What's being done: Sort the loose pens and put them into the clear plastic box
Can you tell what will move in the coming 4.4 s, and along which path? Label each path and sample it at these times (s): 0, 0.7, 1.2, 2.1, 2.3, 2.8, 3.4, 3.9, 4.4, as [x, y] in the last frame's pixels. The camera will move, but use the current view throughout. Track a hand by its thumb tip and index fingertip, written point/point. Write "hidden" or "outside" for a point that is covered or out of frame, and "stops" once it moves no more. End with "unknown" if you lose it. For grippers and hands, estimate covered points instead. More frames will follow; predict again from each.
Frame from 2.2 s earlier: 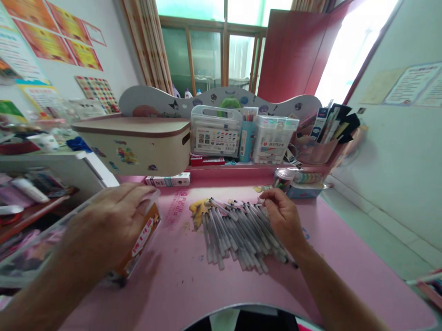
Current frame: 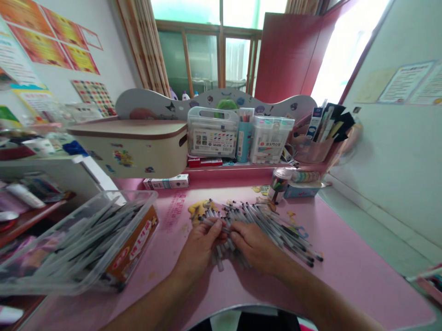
translucent grey gel pen: [220, 226] [219, 228] [217, 226] [213, 222] [204, 220] [204, 257] [213, 220] stops
left hand: [227, 220]/[226, 225] [226, 222]/[224, 226] [223, 218]/[222, 225] [219, 216]/[218, 221] [215, 214]/[213, 212] [224, 235]/[226, 236] [216, 215]/[219, 215] stops
right hand: [231, 234]/[229, 242] [229, 235]/[229, 249] [229, 235]/[227, 244] [228, 235]/[220, 230] [232, 230]/[226, 217] [233, 219]/[241, 238] [236, 221]/[239, 221] [233, 224]/[235, 222] [236, 217]/[236, 231]

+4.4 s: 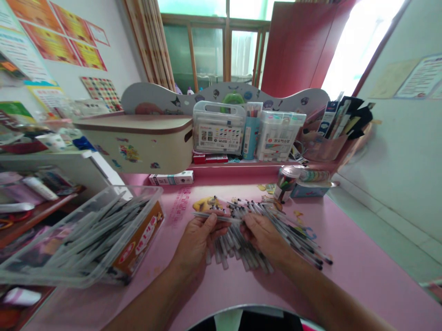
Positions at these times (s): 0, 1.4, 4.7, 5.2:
translucent grey gel pen: [218, 218] [205, 219] hidden hidden
left hand: [220, 212]/[222, 215] [211, 209]/[212, 208] [165, 227]/[180, 225] [132, 212]/[148, 204]
right hand: [242, 215]/[242, 230] [240, 220]/[246, 230] [247, 229]/[236, 216] [245, 228]/[236, 216]

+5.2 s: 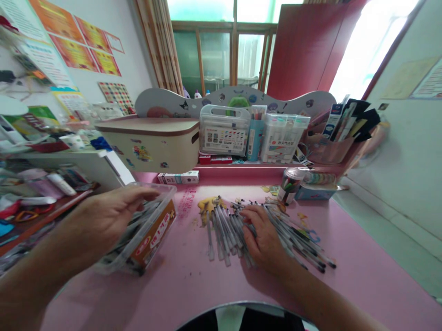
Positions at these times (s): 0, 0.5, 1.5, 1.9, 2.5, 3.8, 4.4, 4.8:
translucent grey gel pen: hidden hidden [227, 211] [232, 217] [227, 215] [226, 225] [221, 215] [222, 216]
right hand: [248, 228]/[238, 215] [248, 228]/[237, 216] [241, 224]/[233, 218] [240, 227]/[230, 230] [236, 229]/[227, 225] [250, 208]/[254, 226] [247, 213]/[251, 233] [247, 212]/[249, 231]

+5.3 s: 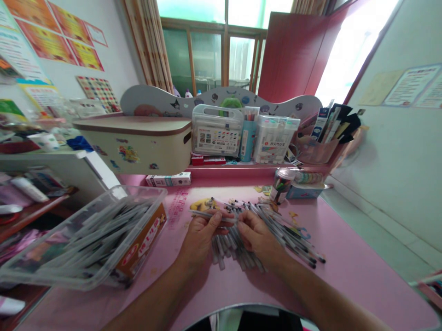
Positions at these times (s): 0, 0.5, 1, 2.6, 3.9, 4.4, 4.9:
translucent grey gel pen: [214, 217] [214, 217] [208, 213] [229, 249] hidden hidden hidden
left hand: [226, 210]/[228, 215] [227, 210]/[229, 217] [215, 204]/[218, 212] [230, 228]/[235, 225] unknown
right hand: [234, 221]/[238, 226] [238, 218]/[236, 222] [236, 230]/[240, 224] [234, 232]/[225, 234] [245, 224]/[237, 226] [244, 227]/[235, 228] [243, 229]/[234, 228]

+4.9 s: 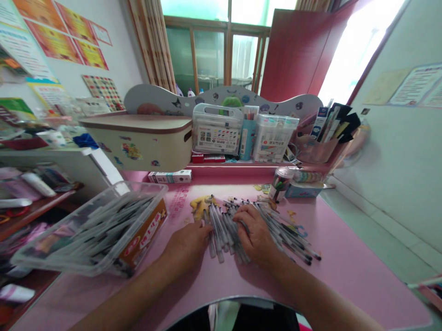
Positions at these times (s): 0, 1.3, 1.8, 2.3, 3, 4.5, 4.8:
translucent grey gel pen: hidden [220, 216] [215, 210] [216, 242] [215, 215] stops
left hand: [210, 236]/[213, 238] [231, 219]/[233, 221] [226, 212]/[226, 218] [231, 226]/[236, 215] [224, 211]/[229, 212] [222, 209]/[225, 211] [215, 203]/[219, 209]
right hand: [241, 226]/[231, 224] [231, 226]/[222, 228] [230, 224]/[221, 219] [244, 206]/[238, 215] [239, 211]/[241, 223] [238, 212]/[241, 227] [240, 221]/[243, 220]

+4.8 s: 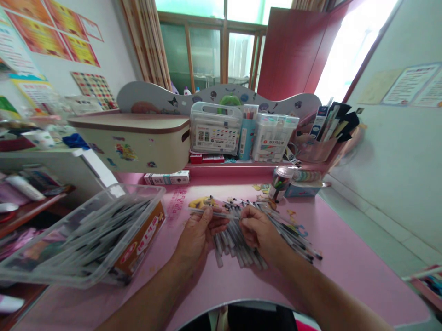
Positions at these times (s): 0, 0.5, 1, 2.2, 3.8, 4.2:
translucent grey gel pen: [214, 214] [208, 211] hidden [226, 247] [129, 223] hidden
left hand: [216, 205]/[219, 211] [191, 198]/[200, 199] unknown
right hand: [241, 223]/[244, 222] [233, 221]/[237, 225] [249, 209]/[243, 212] [236, 231]/[222, 227] [244, 216]/[235, 211] [244, 217]/[235, 211]

